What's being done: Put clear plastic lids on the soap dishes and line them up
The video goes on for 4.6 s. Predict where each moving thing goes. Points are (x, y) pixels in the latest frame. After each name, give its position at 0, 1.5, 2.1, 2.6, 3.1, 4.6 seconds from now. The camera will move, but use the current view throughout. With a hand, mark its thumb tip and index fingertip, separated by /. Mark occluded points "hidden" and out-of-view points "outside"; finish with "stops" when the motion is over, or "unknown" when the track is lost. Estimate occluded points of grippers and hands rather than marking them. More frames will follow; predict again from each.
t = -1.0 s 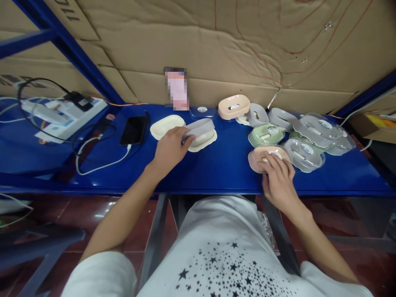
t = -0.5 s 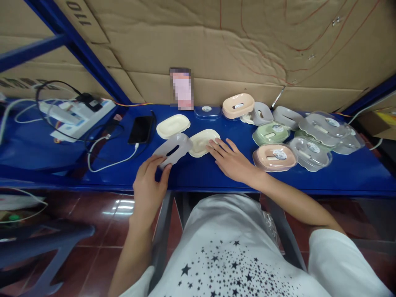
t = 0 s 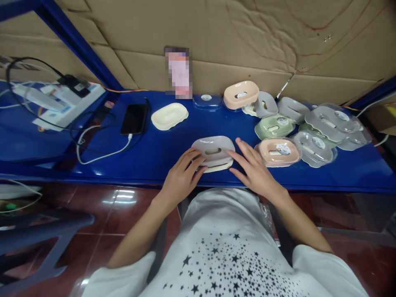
grey slotted soap dish tray: (213, 151) (226, 153) (226, 153) (222, 156) (223, 154) (132, 154)
clear plastic lid: (207, 101) (214, 112) (226, 150) (222, 152) (222, 151) (130, 150)
peach soap dish with lid: (278, 152) (278, 152) (278, 152) (278, 152) (278, 152) (181, 140)
peach slotted soap dish tray: (241, 94) (241, 94) (241, 94) (241, 94) (241, 94) (228, 105)
left hand: (203, 169)/(209, 161) (216, 123)/(218, 107) (228, 160)/(232, 148) (218, 170)/(227, 152) (215, 166)/(223, 145) (194, 160)/(198, 147)
right hand: (233, 169)/(226, 152) (235, 175)/(228, 160) (237, 171)/(244, 149) (239, 171)/(233, 154) (234, 168)/(226, 150) (229, 116)/(226, 110)

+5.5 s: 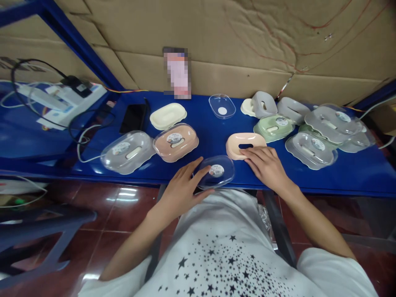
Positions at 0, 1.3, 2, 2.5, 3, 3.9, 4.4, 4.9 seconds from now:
peach slotted soap dish tray: (246, 146) (241, 143) (235, 138) (230, 131) stops
clear plastic lid: (215, 172) (193, 150) (193, 150) (193, 150) (193, 150) (193, 150) (200, 149) (238, 160)
grey slotted soap dish tray: (264, 104) (257, 96) (247, 101) (251, 87) (243, 165) (235, 165) stops
cream soap dish base: (249, 107) (249, 107) (250, 112) (244, 95) (223, 167) hidden hidden hidden
left hand: (212, 189)/(210, 168) (226, 160)/(233, 150) (221, 152)/(227, 147) (217, 160)/(224, 142) (227, 183)/(228, 165) (224, 182)/(225, 168) (198, 164)/(201, 150) (231, 179)/(238, 165)
right hand: (247, 161)/(240, 152) (263, 103)/(259, 95) (248, 116)/(252, 107) (247, 110)/(254, 101) (246, 183)/(239, 169) (242, 182)/(228, 169) (245, 181)/(238, 165) (250, 179)/(252, 158)

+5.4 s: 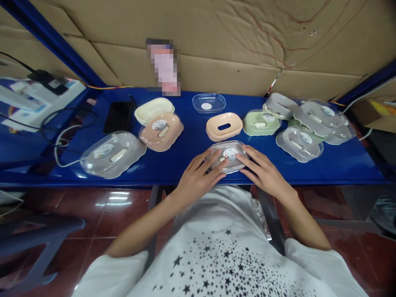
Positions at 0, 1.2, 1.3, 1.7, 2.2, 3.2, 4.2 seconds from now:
peach slotted soap dish tray: (224, 126) (224, 126) (224, 126) (224, 126) (224, 126) (217, 156) (219, 158)
clear plastic lid: (228, 155) (159, 158) (160, 159) (164, 157) (164, 150) stops
clear plastic lid: (209, 102) (209, 102) (209, 102) (209, 102) (209, 102) (209, 102) (228, 146)
grey slotted soap dish tray: (228, 159) (162, 163) (162, 163) (165, 161) (164, 154) stops
cream soap dish base: (154, 108) (150, 108) (155, 106) (163, 105) (204, 148) hidden hidden
left hand: (222, 175)/(228, 161) (166, 173)/(159, 162) (165, 174)/(157, 162) (168, 175)/(160, 160) (187, 178)/(189, 168) (207, 173)/(208, 160) (207, 173)/(200, 150)
right hand: (243, 171)/(237, 155) (171, 110)/(167, 110) (169, 108)/(171, 111) (176, 112)/(180, 109) (233, 161)/(226, 158) (232, 168)/(217, 165) (236, 126)/(228, 129)

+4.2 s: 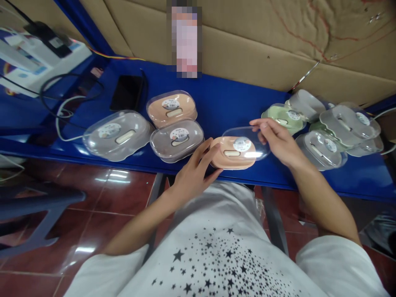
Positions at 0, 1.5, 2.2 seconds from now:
peach slotted soap dish tray: (232, 153) (250, 88) (250, 88)
clear plastic lid: (246, 143) (252, 83) (252, 83)
green soap dish with lid: (284, 118) (266, 123) (229, 121)
grey soap dish without lid: (307, 105) (307, 105) (276, 118)
left hand: (219, 168)/(219, 144) (216, 168)/(224, 156) (234, 170)/(235, 149)
right hand: (262, 122)/(249, 124) (273, 131)/(275, 108) (270, 125)/(269, 113)

